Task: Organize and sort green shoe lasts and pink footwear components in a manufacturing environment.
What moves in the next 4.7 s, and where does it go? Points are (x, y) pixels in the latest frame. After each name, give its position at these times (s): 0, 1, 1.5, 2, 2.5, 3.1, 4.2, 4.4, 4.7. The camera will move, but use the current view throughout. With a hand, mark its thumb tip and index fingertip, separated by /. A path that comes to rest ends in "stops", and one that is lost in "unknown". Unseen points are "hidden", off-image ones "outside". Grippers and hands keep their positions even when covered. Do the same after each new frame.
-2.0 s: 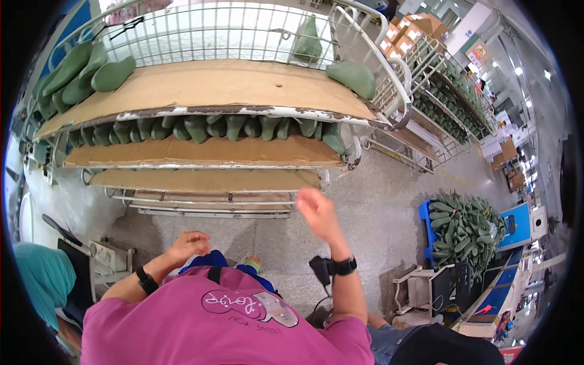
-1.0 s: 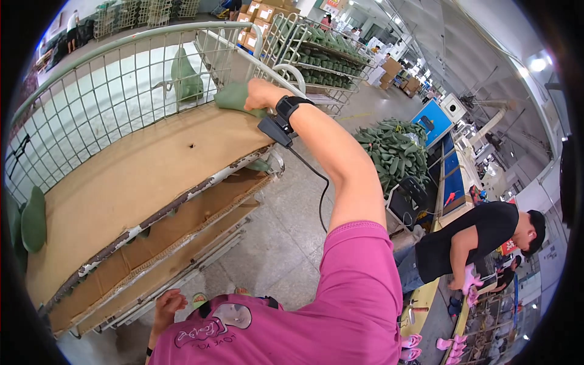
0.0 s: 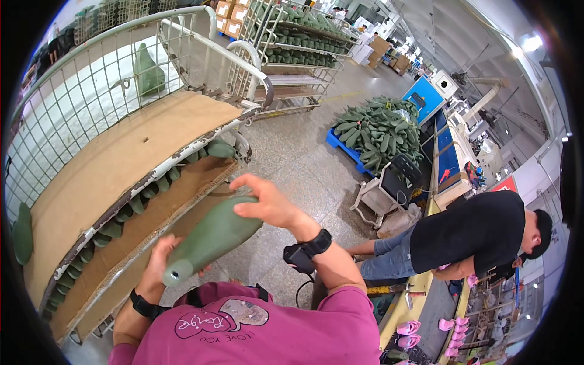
green shoe last: (212, 235) (145, 284) (153, 282) (162, 273) (160, 290) (172, 277) (179, 325) (171, 322) (151, 328)
green shoe last: hidden hidden hidden hidden (217, 152) (240, 187) (207, 144) (202, 159) (202, 159)
left hand: (165, 231)/(199, 240) (129, 298)/(155, 301) (144, 296)/(165, 300) (152, 282)/(172, 291) (149, 303)/(167, 301) (158, 283)/(181, 288) (171, 330)/(189, 324) (163, 326)/(178, 319) (147, 334)/(157, 324)
right hand: (236, 210)/(233, 188) (216, 152)/(220, 145) (206, 157)/(209, 146) (222, 130)/(218, 124) (217, 129)/(216, 117) (267, 191)/(262, 184) (220, 140)/(222, 141) (234, 152)/(232, 146) (111, 236)/(97, 206)

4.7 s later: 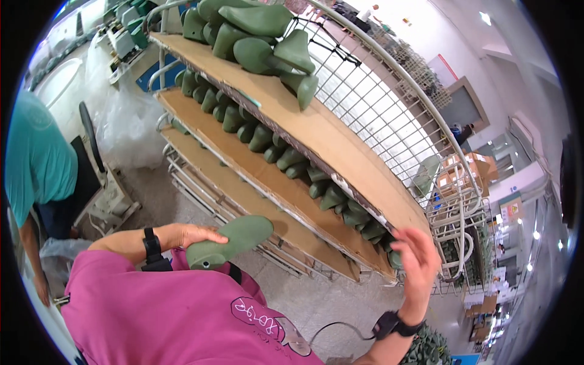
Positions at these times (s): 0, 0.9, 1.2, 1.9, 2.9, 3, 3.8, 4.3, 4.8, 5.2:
green shoe last: (230, 242) (203, 219) (224, 247) outside outside outside outside stops
green shoe last: (303, 89) (315, 97) (378, 185) outside hidden hidden hidden hidden hidden hidden
left hand: (227, 240)/(229, 245) (192, 215)/(201, 230) (212, 237)/(212, 252) (262, 345)/(245, 348) outside outside outside outside outside outside
right hand: (406, 249)/(412, 228) (322, 111)/(332, 122) (406, 215)/(400, 212) outside unknown

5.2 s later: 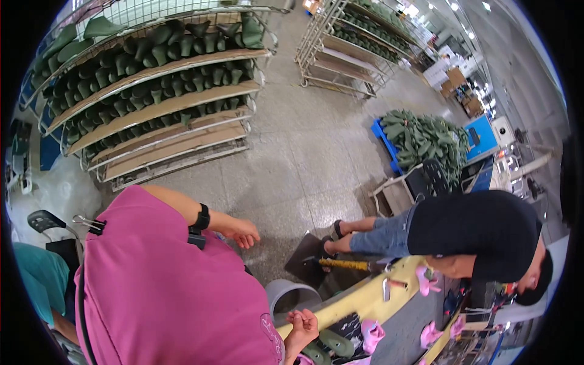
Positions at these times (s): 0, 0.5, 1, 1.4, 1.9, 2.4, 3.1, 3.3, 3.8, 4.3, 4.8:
green shoe last: (252, 32) (252, 32) (252, 32) (251, 42) (257, 43) (235, 60) (184, 83) (181, 85) (172, 95) (167, 100) (175, 105)
left hand: (258, 239)/(254, 242) (192, 165)/(193, 170) (157, 154)/(160, 157) (159, 144)/(164, 148) (157, 122)/(161, 124) (184, 66)/(190, 70) (174, 111)/(180, 97) (169, 120)/(174, 103) (155, 112)/(164, 112) (145, 115)/(157, 118) (153, 119)/(164, 122)
right hand: (299, 313)/(304, 310) (261, 176)/(261, 174) (243, 71)/(244, 70) (254, 44)/(255, 47) (260, 33)/(262, 35) (262, 71)/(256, 76) (190, 84)/(190, 90) (186, 88)/(189, 93) (238, 52)/(239, 47) (235, 45)/(237, 39) (235, 48)/(237, 44)

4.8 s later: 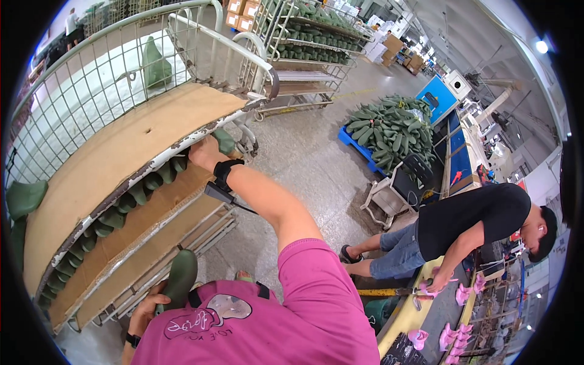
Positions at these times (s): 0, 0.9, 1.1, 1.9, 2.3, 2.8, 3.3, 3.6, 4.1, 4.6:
green shoe last: (179, 280) (153, 276) (163, 270) (214, 245) (224, 277) (236, 317) (348, 362) (387, 364) (390, 358) (409, 361)
green shoe last: hidden (206, 158) (201, 165) (260, 203) (288, 263) (300, 339) outside outside outside outside
left hand: (166, 304)/(167, 283) (142, 294)/(151, 278) (152, 290)/(161, 270) (196, 247)/(209, 236) (205, 275)/(215, 273) (218, 305)/(220, 309) (339, 349)/(335, 349) (383, 355)/(377, 355) (375, 353)/(388, 346) (394, 357)/(403, 353)
right hand: (192, 147)/(192, 138) (216, 162)/(218, 147) (221, 184)/(226, 169) (278, 203)/(273, 194) (303, 273)/(298, 263) (299, 341)/(299, 332) outside outside outside outside

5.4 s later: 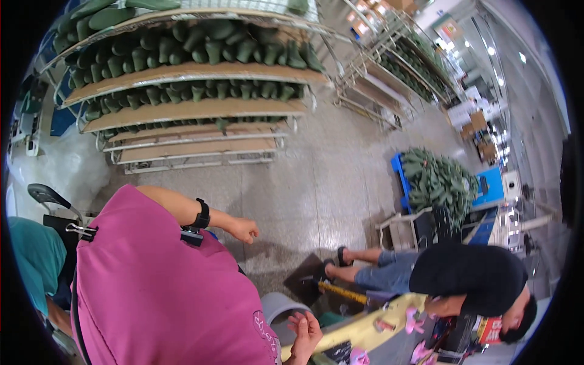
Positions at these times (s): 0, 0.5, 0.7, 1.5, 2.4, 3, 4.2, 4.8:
green shoe last: (153, 4) (153, 4) (153, 4) (160, 12) (188, 6) (228, 87) (235, 156) (270, 153)
green shoe last: (110, 17) (110, 17) (110, 17) (110, 17) (110, 17) (110, 17) hidden (307, 183)
left hand: (249, 243)/(256, 237) (196, 149)/(201, 143) (175, 119)/(181, 110) (146, 2)/outside (160, 2)/outside (199, 57)/(199, 35) unknown
right hand: (303, 319)/(304, 312) (264, 180)/(263, 176) (249, 161)/(246, 156) (234, 135)/(231, 133) (218, 100)/(216, 92) (227, 60)/(216, 55) (246, 132)/(240, 130) (312, 185)/(296, 175)

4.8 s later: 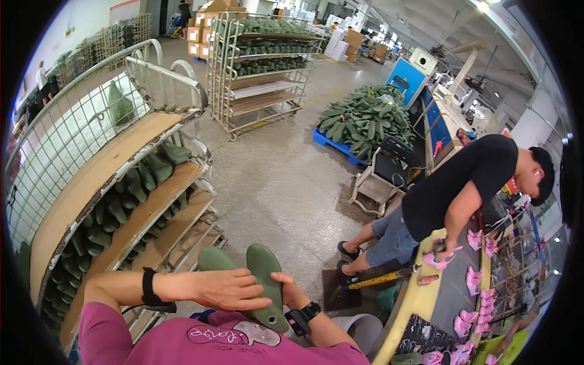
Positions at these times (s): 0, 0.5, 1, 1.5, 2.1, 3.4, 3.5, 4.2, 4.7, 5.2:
green shoe last: (219, 265) (249, 314) (329, 364) outside outside outside outside outside outside outside
green shoe last: (266, 285) (272, 335) outside outside (411, 339) (422, 336) stops
pink shoe upper: hidden outside outside outside outside (434, 342) stops
left hand: (242, 303)/(264, 299) (263, 364)/outside outside outside (415, 342)/(422, 337) (424, 345)/(430, 343) (422, 344)/(430, 343) (394, 344)/(402, 340) (398, 343)/(406, 341) (398, 353)/(400, 342)
right hand: (272, 273)/(253, 273) (277, 347)/(267, 334) outside outside outside outside outside outside outside outside

